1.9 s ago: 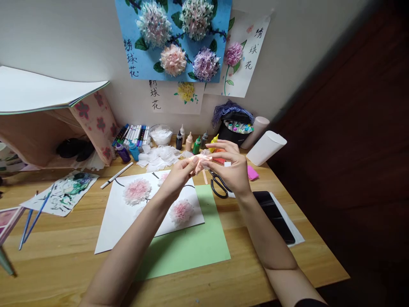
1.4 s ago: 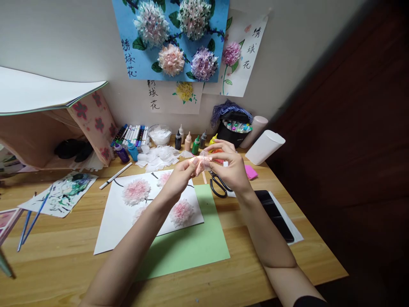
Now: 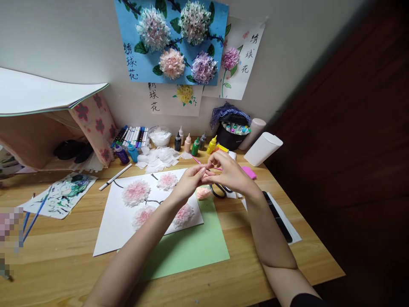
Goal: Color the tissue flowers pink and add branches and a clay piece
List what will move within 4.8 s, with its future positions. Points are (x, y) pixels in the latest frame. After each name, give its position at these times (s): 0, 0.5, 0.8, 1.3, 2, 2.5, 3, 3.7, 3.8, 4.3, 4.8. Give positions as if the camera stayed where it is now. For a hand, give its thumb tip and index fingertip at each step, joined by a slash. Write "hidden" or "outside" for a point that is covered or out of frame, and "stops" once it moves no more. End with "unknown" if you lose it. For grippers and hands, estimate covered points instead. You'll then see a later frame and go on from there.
small plastic bag of peach clay: (204, 194) (205, 192) (201, 184) (199, 173) (191, 178) (195, 164) stops
left hand: (210, 166)/(212, 171) (208, 199)/(203, 187) (206, 191)/(199, 185) (208, 178)/(197, 180) (189, 159)/(188, 166) (151, 158)/(150, 163) (120, 154)/(128, 162) (143, 170)/(152, 167) (139, 168)/(150, 170) (127, 150)/(162, 158) (143, 160)/(162, 148)
right hand: (205, 176)/(209, 168) (209, 194)/(218, 193) (206, 180)/(208, 180) (207, 165)/(212, 158) (199, 167)/(199, 176) (195, 160)/(200, 151) (136, 173)/(134, 154) (137, 177)/(125, 152) (141, 174)/(122, 154) (158, 162)/(148, 145) (133, 185)/(117, 171)

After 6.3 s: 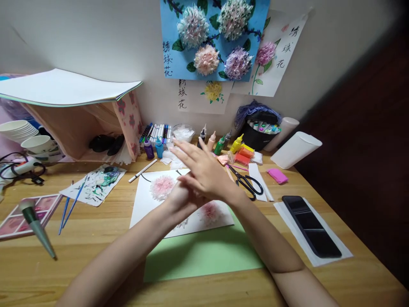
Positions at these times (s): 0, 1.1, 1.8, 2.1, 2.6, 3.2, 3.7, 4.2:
round peach clay piece: hidden hidden (187, 166) (193, 168) (203, 172) (221, 162) stops
left hand: (204, 163)/(227, 167) (212, 176)/(210, 180) (182, 158)/(192, 160) (191, 165)/(200, 169) (194, 166)/(208, 166) (195, 170)/(204, 168) (193, 167)/(207, 169) (188, 165)/(201, 167)
right hand: (173, 179)/(167, 151) (209, 179)/(203, 177) (207, 174)/(204, 170) (191, 183)/(189, 185) (200, 177)/(198, 168) (214, 162)/(210, 159) (206, 168)/(195, 164) (217, 156)/(208, 149)

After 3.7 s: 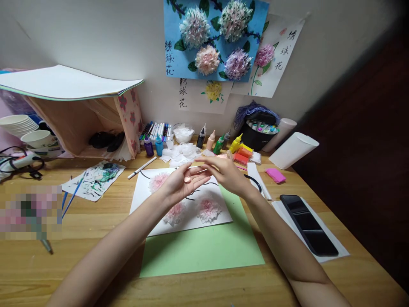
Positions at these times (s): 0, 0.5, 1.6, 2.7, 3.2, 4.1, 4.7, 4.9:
round peach clay piece: (220, 159) (220, 160) hidden (201, 188) stops
left hand: (192, 163)/(206, 166) (187, 161)/(201, 164) (122, 178)/(128, 185) (141, 185)/(145, 194) stops
right hand: (205, 164)/(194, 160) (216, 152)/(208, 145) (208, 164)/(207, 167) (204, 191)/(202, 190) (210, 193)/(201, 191) (211, 195)/(200, 192) (214, 185)/(205, 179) (211, 193)/(200, 188)

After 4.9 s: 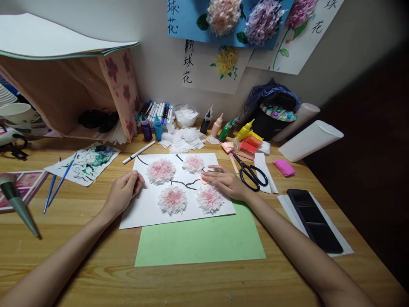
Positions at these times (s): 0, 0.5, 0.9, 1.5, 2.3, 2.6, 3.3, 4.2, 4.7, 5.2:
right hand: (213, 183)/(202, 178) (218, 181)/(204, 176) (216, 182)/(204, 175) (227, 173)/(211, 169) (209, 197)/(197, 184) (209, 196)/(199, 182) (209, 189)/(204, 176) (207, 187)/(205, 180) (211, 177)/(211, 179) (208, 185)/(207, 185)

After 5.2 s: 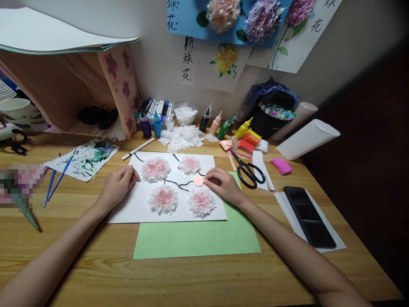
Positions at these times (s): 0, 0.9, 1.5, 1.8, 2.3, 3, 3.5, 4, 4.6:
small plastic bag of peach clay: (226, 145) (226, 145) (229, 148) (230, 150) (233, 152) (239, 151) (244, 146) (239, 149) (239, 152)
left hand: (136, 167)/(138, 178) (212, 146)/(228, 167) (239, 139)/(238, 138) (243, 143)/(242, 134) (251, 151)/(253, 131) (253, 153)/(252, 134) (255, 151)/(252, 137) (247, 139)/(238, 148) (241, 149)/(234, 154)
right hand: (205, 182)/(205, 182) (213, 176)/(210, 177) (274, 133)/(272, 130) (269, 134)/(258, 135) (254, 148)/(248, 153) (252, 152)/(251, 155) (256, 143)/(257, 148) (244, 146)/(248, 149) (245, 149)/(247, 150)

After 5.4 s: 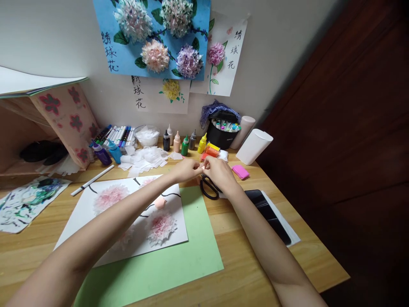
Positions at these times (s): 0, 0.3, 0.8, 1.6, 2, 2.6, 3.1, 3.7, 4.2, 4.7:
small plastic bag of peach clay: (201, 169) (195, 169) (192, 159) (190, 164) (190, 163) (182, 166) stops
left hand: (204, 169)/(196, 175) (199, 159)/(194, 169) (198, 156)/(194, 156) (201, 154)/(194, 158) (176, 156)/(178, 160) (83, 209)/(73, 227) (89, 208)/(81, 227) stops
right hand: (203, 168)/(201, 166) (200, 165)/(196, 164) (198, 159)/(199, 161) (196, 159)/(198, 164) (197, 158)/(199, 165) (172, 213)/(163, 204) (167, 218)/(156, 210) (170, 215)/(160, 208) (162, 205)/(172, 198) (156, 207)/(170, 195)

